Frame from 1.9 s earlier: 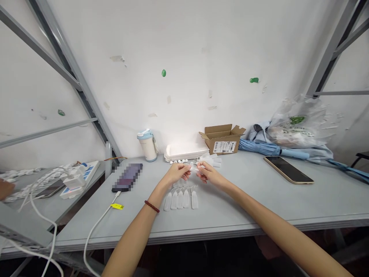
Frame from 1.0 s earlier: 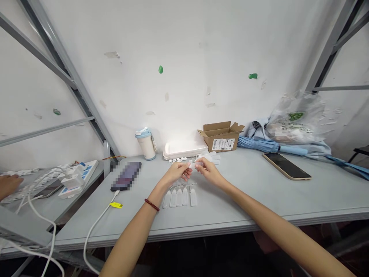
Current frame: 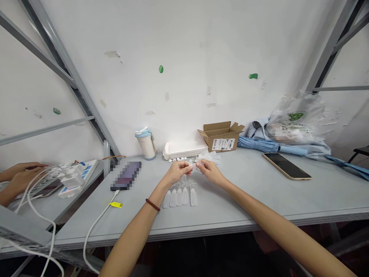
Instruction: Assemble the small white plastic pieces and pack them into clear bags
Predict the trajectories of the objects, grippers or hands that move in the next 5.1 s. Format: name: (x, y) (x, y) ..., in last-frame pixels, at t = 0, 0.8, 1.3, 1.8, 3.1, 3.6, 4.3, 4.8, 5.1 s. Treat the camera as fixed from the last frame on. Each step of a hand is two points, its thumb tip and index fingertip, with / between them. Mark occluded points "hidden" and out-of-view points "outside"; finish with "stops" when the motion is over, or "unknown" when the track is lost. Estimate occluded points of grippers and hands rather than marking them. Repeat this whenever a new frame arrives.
small translucent plastic bottle: (195, 165) (195, 165) (204, 155) (204, 156) hidden hidden hidden hidden hidden
small translucent plastic bottle: (193, 198) (193, 198) (193, 198) (193, 198) (197, 199) (198, 186) (193, 171) (196, 164) (196, 165)
small white plastic cap: hidden hidden hidden hidden (176, 161) (179, 160) (190, 163) (191, 162) (192, 165)
left hand: (195, 167)/(192, 171) (193, 161)/(191, 169) (168, 164)/(175, 160) (169, 165)/(174, 163) (179, 163)/(176, 160) (182, 161)/(179, 159) (190, 162)/(187, 162) (192, 165)/(181, 164) (194, 166)/(183, 166)
right hand: (196, 163)/(201, 170) (197, 161)/(200, 169) (210, 153)/(207, 148) (210, 155)/(206, 150) (195, 195)/(192, 200) (193, 184)/(194, 188) (195, 177)/(190, 176) (198, 162)/(200, 163) (198, 163)/(201, 165)

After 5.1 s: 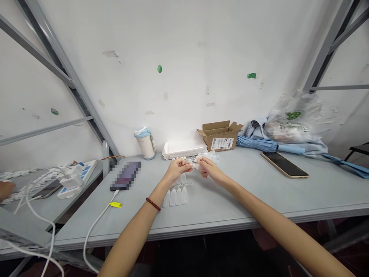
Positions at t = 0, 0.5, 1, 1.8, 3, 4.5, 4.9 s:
left hand: (194, 165)/(182, 166) (194, 165)/(190, 165) (195, 162)/(192, 174) (197, 164)/(195, 174) (196, 163)/(193, 172) (194, 162)/(193, 172) (196, 164)/(194, 175)

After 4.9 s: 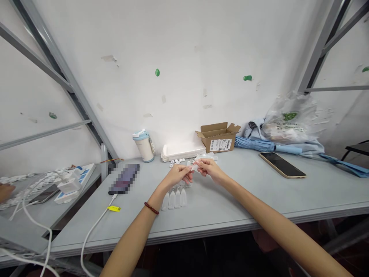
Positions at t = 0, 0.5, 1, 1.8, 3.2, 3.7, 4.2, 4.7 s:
small translucent plastic bottle: (195, 168) (194, 169) (195, 169) (206, 157) hidden hidden hidden hidden
small translucent plastic bottle: hidden hidden hidden (183, 180) (184, 181) (184, 171) (189, 170) (190, 170)
small white plastic cap: hidden hidden hidden hidden (172, 168) (181, 167) (186, 167) (187, 170)
left hand: (194, 166)/(192, 177) (194, 172)/(192, 177) (194, 166)/(189, 176) (169, 166)/(173, 165) (172, 171)/(174, 171) (182, 166)/(183, 167) (187, 169)/(189, 167) (191, 167)/(188, 174)
right hand: (196, 161)/(195, 166) (195, 163)/(197, 168) (194, 165)/(195, 169) (208, 153)/(206, 149) (186, 181)/(185, 185) (190, 177)/(185, 175) (194, 169)/(193, 170) (193, 167)/(193, 169)

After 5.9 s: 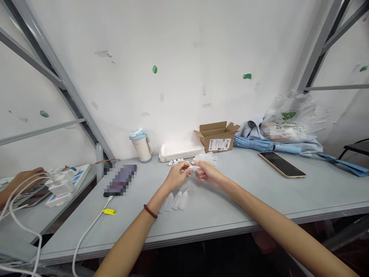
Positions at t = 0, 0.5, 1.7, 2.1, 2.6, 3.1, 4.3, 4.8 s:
left hand: (193, 168)/(191, 172) (191, 166)/(188, 171) (192, 166)/(191, 168) (191, 164)/(189, 174) (192, 164)/(192, 171) (190, 164)/(189, 175) (168, 168)/(173, 167) (170, 164)/(171, 161)
right hand: (194, 163)/(199, 167) (191, 165)/(193, 166) (194, 161)/(196, 165) (193, 162)/(196, 168) (195, 158)/(199, 167) (191, 170)/(193, 172) (197, 161)/(193, 157) (181, 201)/(181, 206)

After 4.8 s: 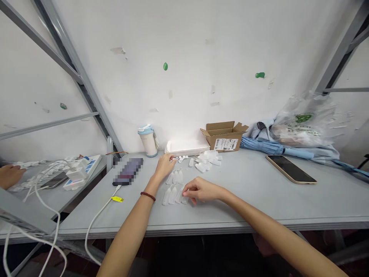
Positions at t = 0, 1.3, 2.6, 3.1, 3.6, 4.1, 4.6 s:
small translucent plastic bottle: (184, 197) (191, 166) (196, 170) (197, 167) (197, 167) (196, 165) (197, 164)
small white plastic cap: (175, 158) (187, 164) (193, 170) (193, 167) hidden hidden hidden
left hand: (175, 160)/(176, 157) (189, 165)/(189, 163) (195, 173)/(187, 169) (196, 164)/(194, 174) (196, 163)/(194, 174) (195, 161)/(192, 169) (194, 160)/(192, 170)
right hand: (184, 195)/(184, 201) (198, 170)/(196, 170) (199, 167)/(202, 167) (200, 166)/(203, 165) (201, 166)/(203, 165) (199, 163)/(199, 162) (199, 162)/(195, 163)

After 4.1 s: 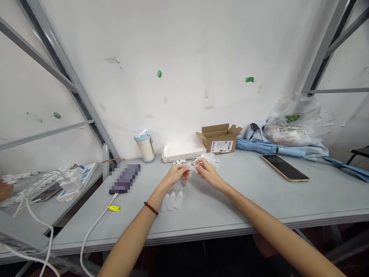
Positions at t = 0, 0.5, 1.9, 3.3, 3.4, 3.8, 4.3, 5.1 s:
small translucent plastic bottle: (193, 168) (194, 168) (195, 168) (206, 159) (206, 159) hidden hidden hidden
small translucent plastic bottle: (178, 182) (178, 182) (178, 182) (178, 182) (178, 182) (178, 182) (179, 182) (190, 174)
left hand: (192, 165)/(189, 173) (190, 164)/(189, 174) (192, 166)/(191, 174) (174, 168)/(179, 168) (173, 168)/(179, 167) (174, 169)/(177, 165) (174, 169)/(177, 165) (177, 162)/(175, 160)
right hand: (196, 167)/(196, 166) (196, 166)/(192, 167) (196, 162)/(200, 171) (210, 155)/(206, 150) (210, 155)/(205, 149) (189, 174)/(182, 166) (183, 186)/(175, 184) (190, 173)/(186, 172)

